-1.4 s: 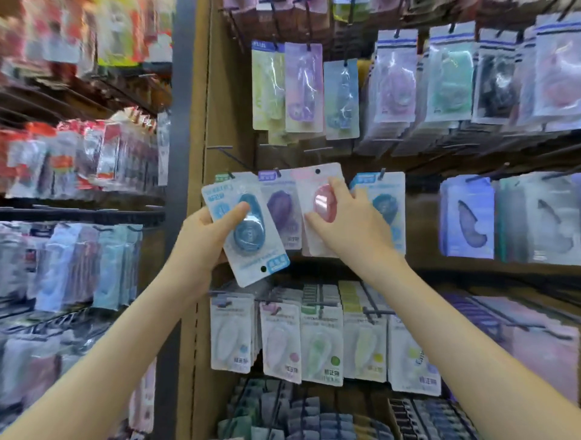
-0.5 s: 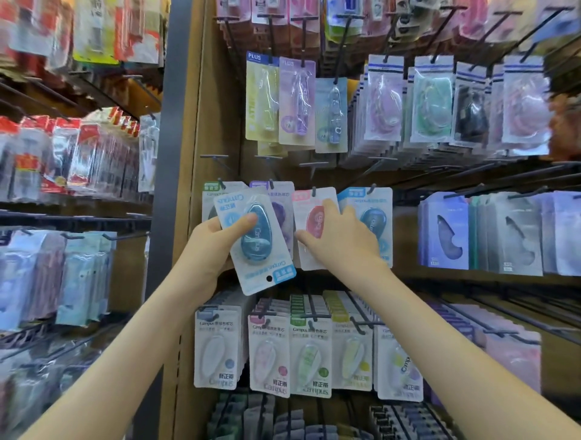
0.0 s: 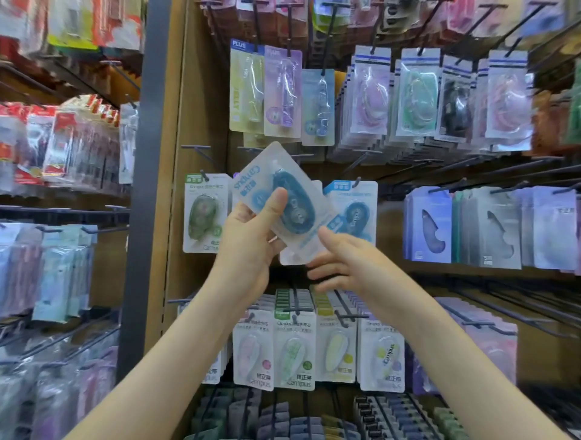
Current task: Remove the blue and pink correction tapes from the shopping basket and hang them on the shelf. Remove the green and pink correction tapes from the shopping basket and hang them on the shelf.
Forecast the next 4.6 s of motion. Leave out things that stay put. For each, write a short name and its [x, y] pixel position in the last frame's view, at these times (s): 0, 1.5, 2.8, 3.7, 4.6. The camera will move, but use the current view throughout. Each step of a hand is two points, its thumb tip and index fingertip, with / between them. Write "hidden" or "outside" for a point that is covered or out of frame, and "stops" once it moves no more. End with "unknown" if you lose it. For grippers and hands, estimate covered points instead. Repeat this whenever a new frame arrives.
blue Campus correction tape pack: [287, 203] [354, 220] hidden hidden hidden
left hand: [285, 196]/[285, 182] [306, 243]/[303, 210] unknown
right hand: [315, 230]/[305, 244] [339, 211]/[362, 180] unknown

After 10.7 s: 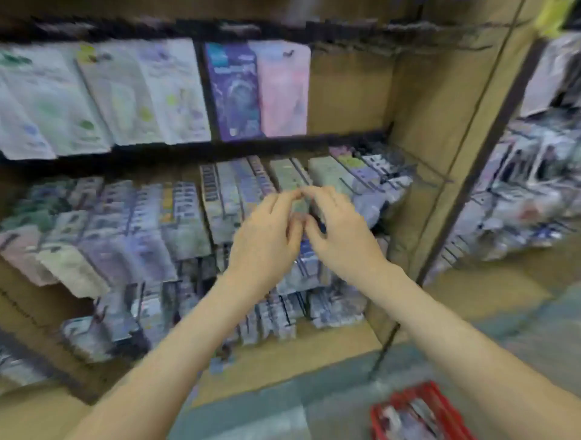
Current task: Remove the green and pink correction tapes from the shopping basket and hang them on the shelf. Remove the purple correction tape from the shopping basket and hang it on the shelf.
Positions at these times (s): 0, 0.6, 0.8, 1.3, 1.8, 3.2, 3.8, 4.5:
purple Campus correction tape pack: hidden hidden hidden hidden hidden [412, 426] [365, 405] [405, 382]
purple Campus correction tape pack: hidden hidden hidden hidden hidden hidden [389, 420] [443, 401]
lavender correction tape pack: hidden hidden hidden hidden [421, 412] [390, 412] [352, 400] [389, 375]
left hand: [297, 213]/[299, 194] [432, 381]/[424, 375] [406, 416]/[406, 428] [380, 429]/[386, 423] [416, 424]/[415, 403] [398, 419]/[389, 411] [367, 410]/[360, 402] [410, 389]/[395, 379]
right hand: [307, 216]/[302, 192] [463, 407]/[458, 390] unknown

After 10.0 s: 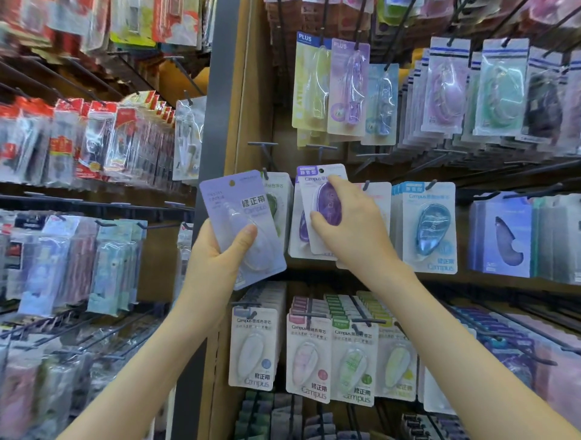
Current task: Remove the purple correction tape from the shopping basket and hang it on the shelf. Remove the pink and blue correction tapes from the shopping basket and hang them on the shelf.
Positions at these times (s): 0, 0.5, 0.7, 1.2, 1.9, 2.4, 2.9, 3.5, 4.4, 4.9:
purple Campus correction tape pack: [326, 209] [311, 215] [311, 214] [313, 215] [339, 221] hidden hidden hidden hidden hidden
lavender correction tape pack: [242, 229] [232, 230] [232, 229] [238, 240] [470, 269] outside outside outside stops
left hand: [252, 228]/[245, 208] [243, 226]/[236, 207] [242, 227]/[234, 207] [247, 234]/[244, 214] [460, 249]/[465, 241] outside outside outside unknown
right hand: [311, 211]/[326, 172] [289, 208]/[314, 172] [286, 211]/[311, 177] [292, 223]/[313, 177] [465, 276]/[464, 225] outside outside outside unknown

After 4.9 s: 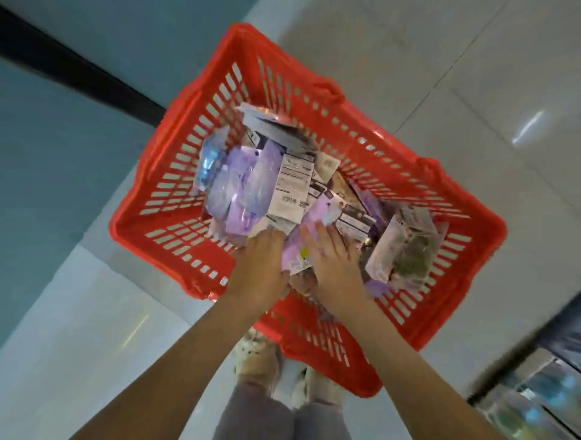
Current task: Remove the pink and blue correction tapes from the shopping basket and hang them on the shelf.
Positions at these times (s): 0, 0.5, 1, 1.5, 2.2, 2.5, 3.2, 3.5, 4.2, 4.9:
slim pink correction tape pack: [307, 227] [327, 229] hidden hidden hidden hidden hidden hidden hidden hidden
left hand: [288, 272]/[280, 236] [292, 273]/[292, 228] [370, 278]/[362, 241] unknown
right hand: [297, 265]/[310, 226] [336, 233]/[330, 233] [403, 240]/[487, 143] unknown

